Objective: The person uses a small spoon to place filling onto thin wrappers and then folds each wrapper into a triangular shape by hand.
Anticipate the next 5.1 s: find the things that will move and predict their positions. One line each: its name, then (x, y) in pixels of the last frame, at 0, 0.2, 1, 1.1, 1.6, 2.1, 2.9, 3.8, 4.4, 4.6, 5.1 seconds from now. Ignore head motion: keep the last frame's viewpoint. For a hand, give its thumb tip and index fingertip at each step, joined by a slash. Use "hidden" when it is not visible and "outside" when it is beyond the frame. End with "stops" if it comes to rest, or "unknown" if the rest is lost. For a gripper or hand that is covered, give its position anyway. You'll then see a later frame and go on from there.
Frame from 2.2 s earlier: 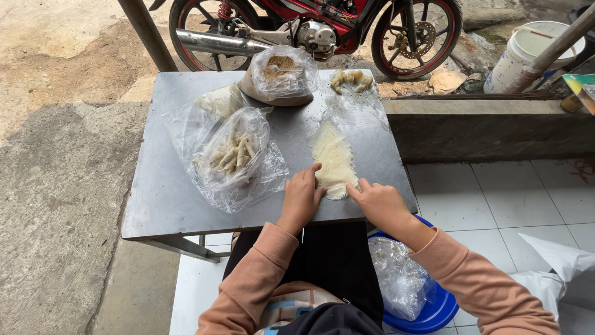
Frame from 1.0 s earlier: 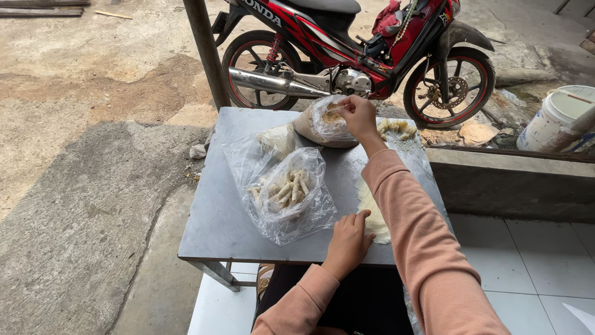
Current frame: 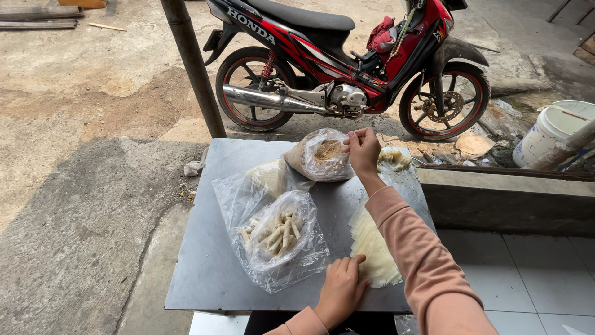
small clear plastic spoon: (337, 147) (339, 147) (360, 161) (372, 174) (394, 254) (389, 258) (399, 266) (333, 146) hidden hidden hidden
left hand: (367, 283)/(363, 258) (367, 282)/(363, 256) (362, 282)/(359, 256) (362, 279)/(358, 255) (359, 276)/(355, 251) (358, 273)/(356, 249) (366, 273)/(365, 251) (368, 271)/(369, 250) (368, 269)/(375, 247) (370, 266)/(374, 245) (372, 265)/(374, 243)
right hand: (350, 131)/(352, 136) (350, 131)/(353, 136) (384, 152)/(383, 155) (398, 166)/(398, 169) (420, 245)/(419, 247) (413, 255)/(414, 255) (427, 267)/(430, 267) (344, 134)/(346, 135) (396, 253)/(398, 247) (394, 271)/(400, 266) (387, 270)/(394, 266)

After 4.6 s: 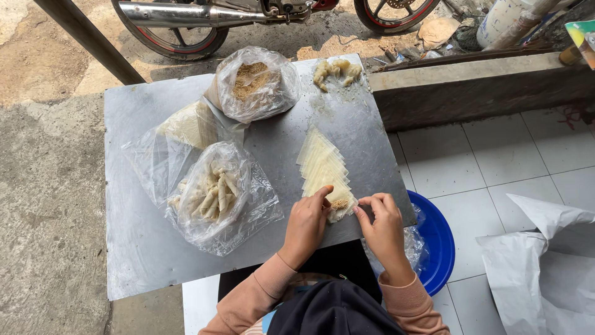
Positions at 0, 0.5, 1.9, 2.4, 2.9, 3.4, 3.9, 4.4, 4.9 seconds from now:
thin pale pastry wrapper: (337, 195) (335, 197) (335, 207) (335, 207) (334, 204) (328, 197) stops
left hand: (328, 210)/(329, 187) (332, 207)/(329, 185) (333, 222)/(333, 198) (333, 222)/(336, 198) (332, 211)/(332, 193) (327, 204)/(328, 184) (331, 205)/(327, 190) stops
right hand: (355, 208)/(361, 201) (349, 208)/(355, 202) (342, 208)/(340, 197) (343, 208)/(341, 202) (339, 218)/(333, 206) (333, 201)/(336, 197) (336, 203)/(337, 200) stops

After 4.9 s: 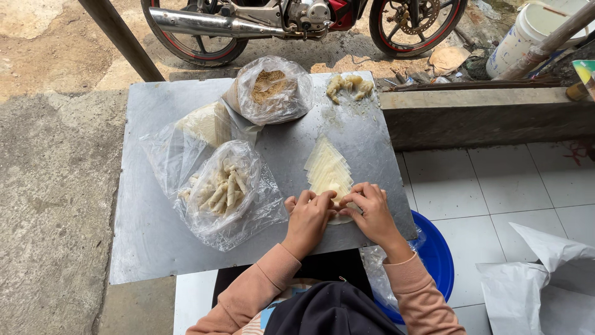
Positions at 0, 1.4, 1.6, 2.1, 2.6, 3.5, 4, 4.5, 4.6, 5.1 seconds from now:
small clear plastic spoon: hidden hidden hidden hidden (292, 81) (302, 85) (353, 162) (356, 199) (354, 196) (351, 201)
thin pale pastry wrapper: (337, 202) (331, 185) (328, 181) (291, 155) hidden hidden hidden hidden hidden hidden
left hand: (332, 211)/(332, 196) (333, 217)/(317, 184) (329, 220)/(316, 188) (331, 223)/(321, 193) (329, 221)/(318, 192) (327, 219)/(321, 193) (328, 218)/(319, 191) (323, 215)/(314, 187) (325, 215)/(311, 184) (320, 212)/(305, 181)
right hand: (341, 209)/(343, 204) (329, 161)/(339, 152) (329, 186)/(329, 176) (296, 150)/(289, 152) (295, 78)/(308, 73) (326, 70)/(315, 75) (384, 152)/(373, 155) (381, 189)/(370, 191) (378, 188)/(367, 190) (370, 196)/(362, 196)

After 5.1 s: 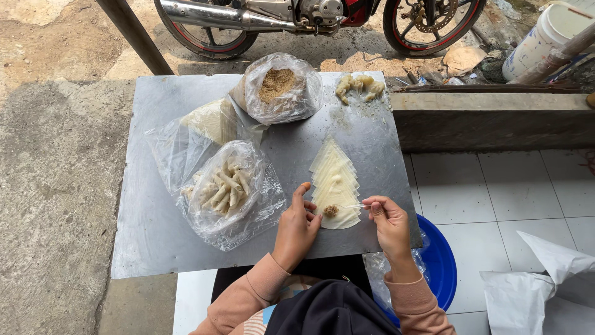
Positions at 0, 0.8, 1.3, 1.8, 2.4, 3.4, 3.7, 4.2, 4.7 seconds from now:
small clear plastic spoon: (351, 207) (360, 215) (326, 96) hidden hidden hidden hidden hidden hidden
left hand: (320, 216)/(306, 185) (320, 214)/(310, 187) (319, 218)/(310, 189) (327, 219)/(316, 188) (328, 217)/(321, 189) (324, 223)/(321, 192) (324, 225)/(331, 200) (327, 214)/(328, 189) (325, 212)/(330, 191)
right hand: (372, 203)/(364, 202) (385, 218)/(378, 214) (352, 99)/(344, 96) (349, 164)/(355, 151) (354, 222)/(358, 221) (334, 223)/(333, 211) (330, 227)/(328, 214) (333, 212)/(332, 210) (333, 210)/(334, 208)

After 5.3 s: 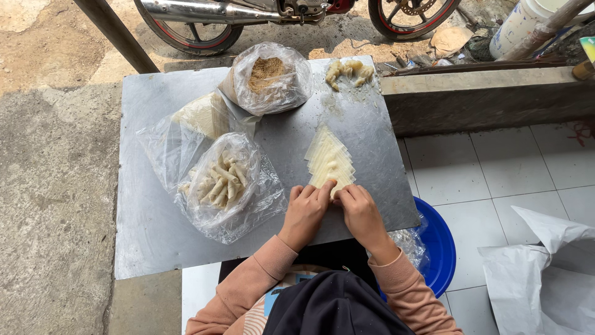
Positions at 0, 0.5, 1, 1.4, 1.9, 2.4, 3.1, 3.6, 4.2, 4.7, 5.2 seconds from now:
thin pale pastry wrapper: (334, 194) (332, 190) (331, 190) (333, 190) (333, 187) (333, 190) (325, 178) (334, 169) (227, 200) stops
left hand: (326, 199)/(333, 178) (329, 195)/(332, 180) (329, 190)/(323, 175) (324, 190)/(328, 178) (326, 188)/(327, 173) (327, 192)/(330, 178) (318, 189)/(316, 168) (320, 190)/(313, 171) (324, 196)/(313, 175) (324, 199)/(317, 176) (322, 197)/(320, 178)
right hand: (337, 200)/(337, 197) (337, 194)/(337, 192) (334, 189)/(339, 189) (336, 189)/(338, 188) (334, 189)/(338, 184) (337, 189)/(336, 187) (326, 170)/(337, 165) (331, 167)/(330, 166) (286, 79)/(304, 63) (272, 64)/(270, 62) (275, 60)/(276, 63)

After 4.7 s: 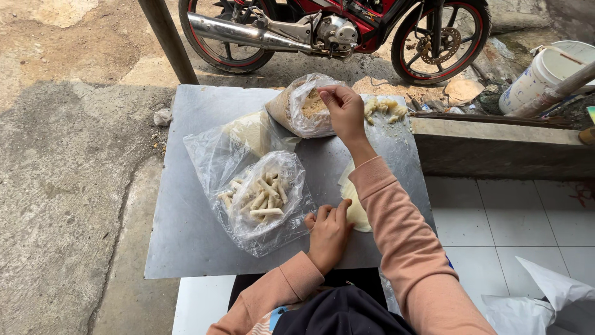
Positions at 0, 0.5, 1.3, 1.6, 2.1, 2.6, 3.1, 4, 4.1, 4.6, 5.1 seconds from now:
small clear plastic spoon: (315, 98) (319, 98) (342, 110) (373, 156) (379, 218) (380, 223) (398, 220) hidden hidden hidden hidden
left hand: (351, 224)/(349, 201) (350, 222)/(352, 203) (350, 223)/(348, 200) (349, 222)/(347, 199) (350, 223)/(349, 201) (351, 222)/(351, 200) (351, 222)/(351, 200) (356, 227)/(361, 204) (360, 227)/(362, 205) (365, 229)/(362, 202) (363, 230)/(366, 206)
right hand: (322, 92)/(319, 90) (325, 90)/(324, 92) (367, 102)/(358, 102) (403, 155)/(393, 155) (402, 220)/(394, 218) (401, 229)/(397, 226) (424, 225)/(416, 221) (370, 143)/(383, 121) (383, 169)/(388, 156) (378, 227)/(388, 223) (379, 224)/(382, 223)

